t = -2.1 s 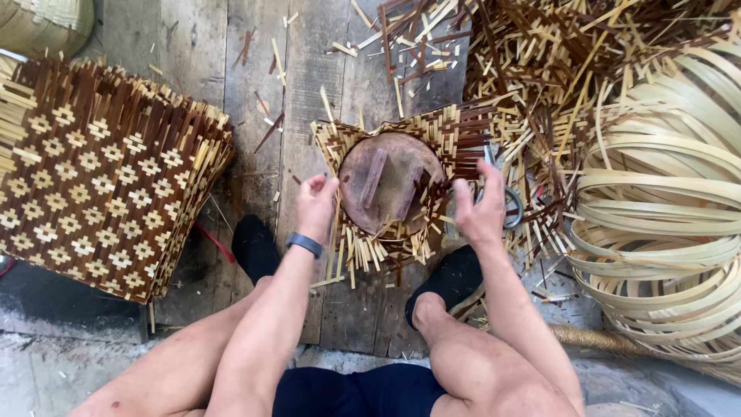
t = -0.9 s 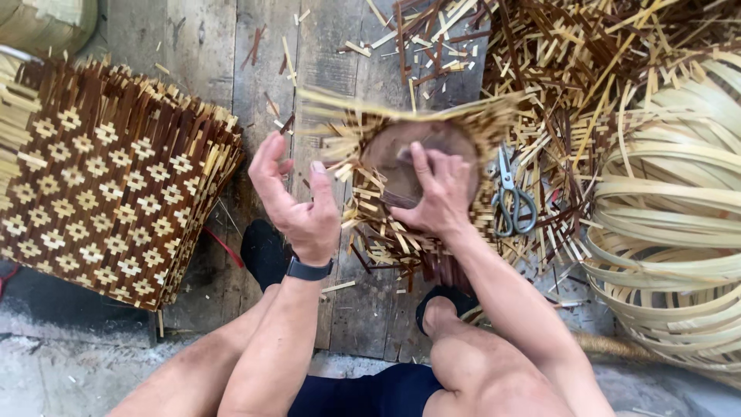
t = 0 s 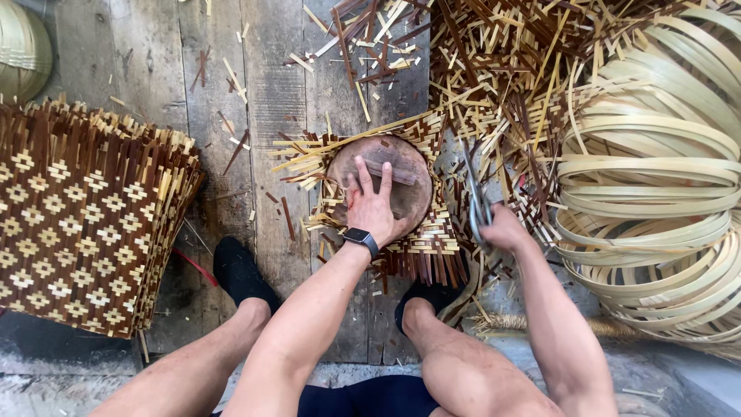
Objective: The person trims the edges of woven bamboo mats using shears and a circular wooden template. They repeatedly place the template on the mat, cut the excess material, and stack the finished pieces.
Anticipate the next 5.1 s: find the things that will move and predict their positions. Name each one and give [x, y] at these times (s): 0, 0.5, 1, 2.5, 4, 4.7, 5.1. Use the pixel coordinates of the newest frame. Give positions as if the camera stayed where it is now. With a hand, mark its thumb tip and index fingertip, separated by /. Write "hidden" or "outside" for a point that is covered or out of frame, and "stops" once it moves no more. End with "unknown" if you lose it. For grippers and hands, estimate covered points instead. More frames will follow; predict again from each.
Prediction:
round wooden template: [380, 185] [382, 191] [380, 194] [371, 197] [369, 204] [368, 207] [369, 211]
metal shears: [476, 199] [450, 200] [458, 189] [445, 177] [437, 171] [423, 171] [422, 174]
woven bamboo mat piece: [389, 195] [388, 200] [381, 204] [364, 203] [361, 198] [363, 200] [366, 205]
left hand: [407, 219]/[387, 162] [398, 231]/[396, 170] [393, 233]/[398, 174] [384, 228]/[385, 183] [393, 232]/[356, 183] [387, 240]/[357, 182] [380, 244]/[369, 185]
right hand: [473, 230]/[481, 226] [452, 220]/[475, 225] [471, 200]/[483, 199] [464, 185]/[476, 180] [463, 192]/[470, 174] [453, 188]/[459, 173] [448, 175]/[455, 169]

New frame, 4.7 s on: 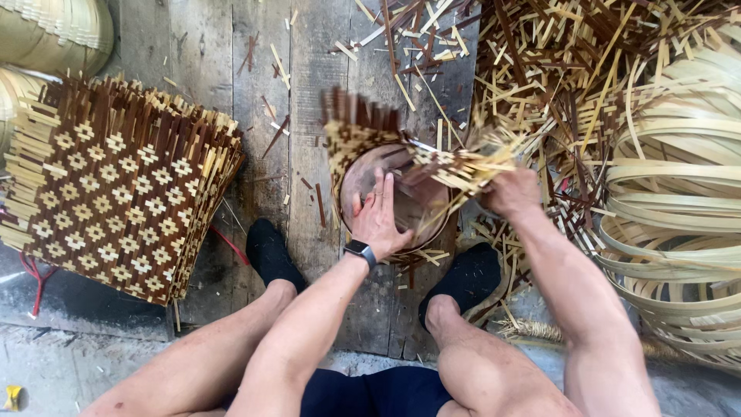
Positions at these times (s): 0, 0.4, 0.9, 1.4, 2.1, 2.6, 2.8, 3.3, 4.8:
round wooden template: [395, 197] [395, 201] [388, 202] [390, 204] [393, 203] [394, 206] [396, 205] [407, 216] [406, 195]
metal shears: [454, 164] [453, 167] [448, 171] [455, 174] [456, 169] [450, 164] [443, 159] [547, 145] [532, 148]
woven bamboo mat piece: [390, 190] [393, 195] [388, 199] [390, 204] [393, 205] [394, 207] [396, 207] [407, 217] [406, 197]
woven bamboo offcut strip: hidden hidden hidden [514, 165] [531, 183] [548, 177] [542, 159] [618, 106] [592, 108]
left hand: [411, 232]/[385, 171] [404, 236]/[397, 174] [416, 219]/[391, 171] [409, 232]/[408, 180] [392, 233]/[422, 193] [394, 237]/[429, 209] [395, 237]/[427, 208] [415, 187]/[404, 152] [356, 190]/[349, 187]
right hand: [485, 184]/[492, 168] [480, 170]/[488, 165] [479, 170]/[484, 167] [495, 165]/[498, 161] [493, 171]/[497, 163] [475, 182]/[477, 172] [470, 166]/[473, 164] [517, 176]/[531, 182] [462, 207]/[473, 195]

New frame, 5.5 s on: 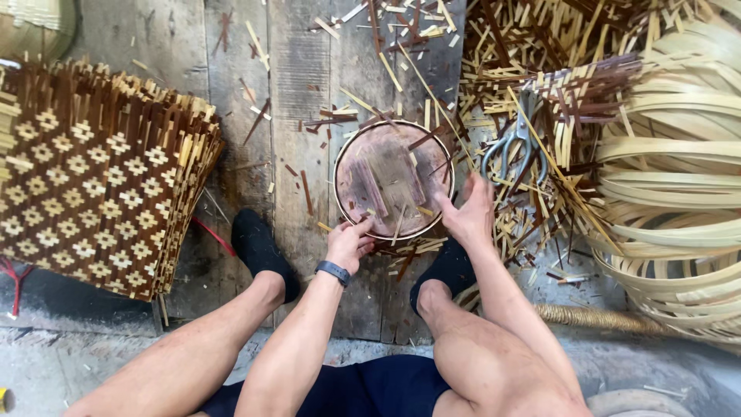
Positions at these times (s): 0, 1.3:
round wooden template: [393, 180] [455, 203]
woven bamboo mat piece: [393, 181] outside
left hand: [369, 225]/[362, 224] [365, 150]/[364, 153]
right hand: [434, 200]/[467, 179] [509, 205]/[472, 181]

